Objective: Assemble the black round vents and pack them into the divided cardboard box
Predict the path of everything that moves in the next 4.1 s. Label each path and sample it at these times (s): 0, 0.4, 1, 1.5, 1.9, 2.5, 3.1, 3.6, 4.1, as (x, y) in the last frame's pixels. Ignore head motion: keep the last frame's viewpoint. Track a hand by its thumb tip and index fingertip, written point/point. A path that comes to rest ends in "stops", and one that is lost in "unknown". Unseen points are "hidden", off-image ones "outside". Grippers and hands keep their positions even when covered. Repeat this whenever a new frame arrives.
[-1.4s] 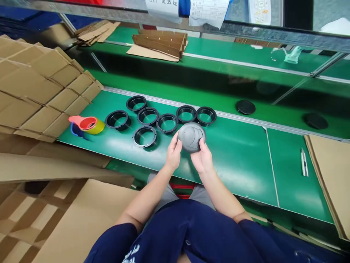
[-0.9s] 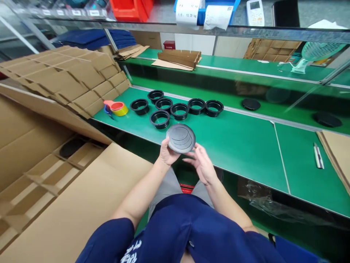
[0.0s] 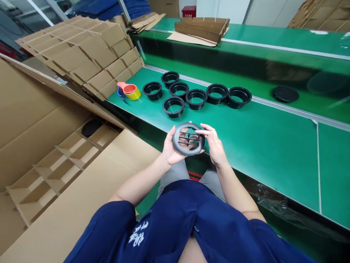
black round louvered vent cover: (188, 139) (178, 129) (125, 138) (113, 127) (165, 121) (211, 115) (231, 128) (233, 117) (229, 124)
black plastic vent ring: (239, 97) (239, 97) (239, 97) (239, 97) (239, 97) (236, 121) (237, 120) (237, 120) (229, 130)
left hand: (176, 126)/(192, 124) (172, 122)/(185, 121) (152, 148)/(145, 121) (139, 138)/(140, 125) (166, 130)/(168, 120) (201, 122)/(206, 121) (213, 121)/(222, 126) (213, 126)/(217, 130) (217, 127)/(216, 128)
right hand: (211, 135)/(196, 133) (196, 138)/(188, 128) (165, 140)/(168, 132) (150, 132)/(151, 131) (173, 126)/(180, 108) (227, 129)/(230, 125) (215, 154)/(220, 121) (226, 127)/(234, 110) (242, 120)/(243, 118)

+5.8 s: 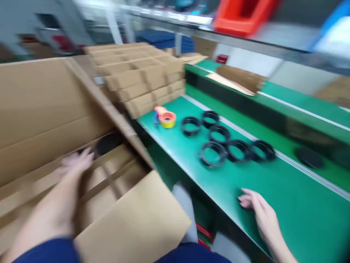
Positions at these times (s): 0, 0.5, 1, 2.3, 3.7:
black round louvered vent cover: (310, 157) (295, 152) (244, 158) (220, 195) (246, 199)
right hand: (252, 190)/(245, 190) (326, 152)/(319, 154) (295, 185)/(289, 188) (299, 231)/(262, 209) (274, 232)/(300, 205)

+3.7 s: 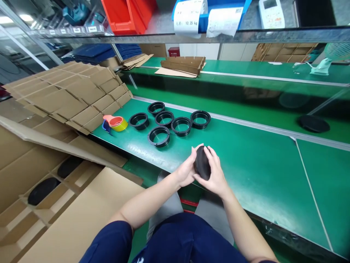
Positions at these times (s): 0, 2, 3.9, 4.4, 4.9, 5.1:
black round louvered vent cover: (202, 163) (157, 175) hidden hidden hidden (8, 224)
black round louvered vent cover: (314, 123) (314, 123) (314, 123) (314, 123) (287, 101) (228, 119)
black plastic vent ring: (181, 126) (180, 171) hidden hidden hidden hidden
left hand: (192, 145)/(202, 143) (164, 198)/(160, 163) unknown
right hand: (195, 174)/(206, 148) (164, 166)/(170, 155) (205, 118)/(204, 121) (302, 119)/(296, 120) (266, 110)/(263, 112) (218, 130)/(219, 134)

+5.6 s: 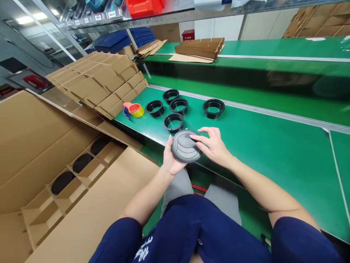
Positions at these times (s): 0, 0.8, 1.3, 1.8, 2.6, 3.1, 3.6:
black round louvered vent cover: (186, 145) (189, 144) (198, 128) (210, 117) (212, 133) (122, 172) (14, 208)
black plastic vent ring: (213, 108) (213, 108) (213, 108) (213, 108) (216, 138) (132, 173) (19, 212)
left hand: (172, 135)/(186, 131) (175, 134)/(188, 134) (184, 127)/(194, 126) (174, 145)/(182, 143) (173, 160)/(177, 159) (115, 191)/(106, 163) (33, 191)/(3, 203)
right hand: (197, 145)/(191, 141) (198, 149)/(190, 137) (195, 137)/(197, 113) (201, 126)/(208, 110) (214, 126)/(217, 122) (135, 161)/(133, 152) (127, 175)/(122, 172)

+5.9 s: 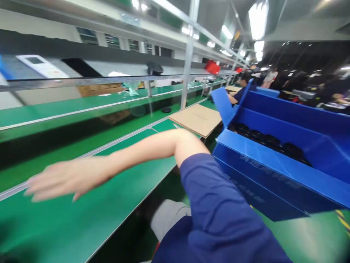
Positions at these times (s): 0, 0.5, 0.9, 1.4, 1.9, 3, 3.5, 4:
blue corrugated plastic box: (284, 157) (286, 167) (280, 153) (277, 145) (274, 151) stops
right hand: (114, 172)/(113, 140) (262, 154)/(264, 144) (253, 161)/(259, 149) (249, 161)/(255, 149) (247, 139)/(256, 130) unknown

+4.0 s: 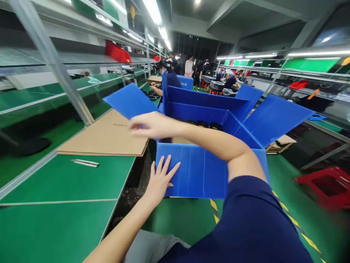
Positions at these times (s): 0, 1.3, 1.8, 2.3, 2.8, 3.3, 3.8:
bunch of black vent rings: hidden hidden (15, 247) outside hidden hidden hidden
left hand: (167, 181)/(179, 164) (174, 178)/(181, 167) (174, 203)/(179, 188) (172, 211)/(174, 195) (185, 181)/(184, 144) (183, 171)/(184, 147) (183, 173)/(185, 147)

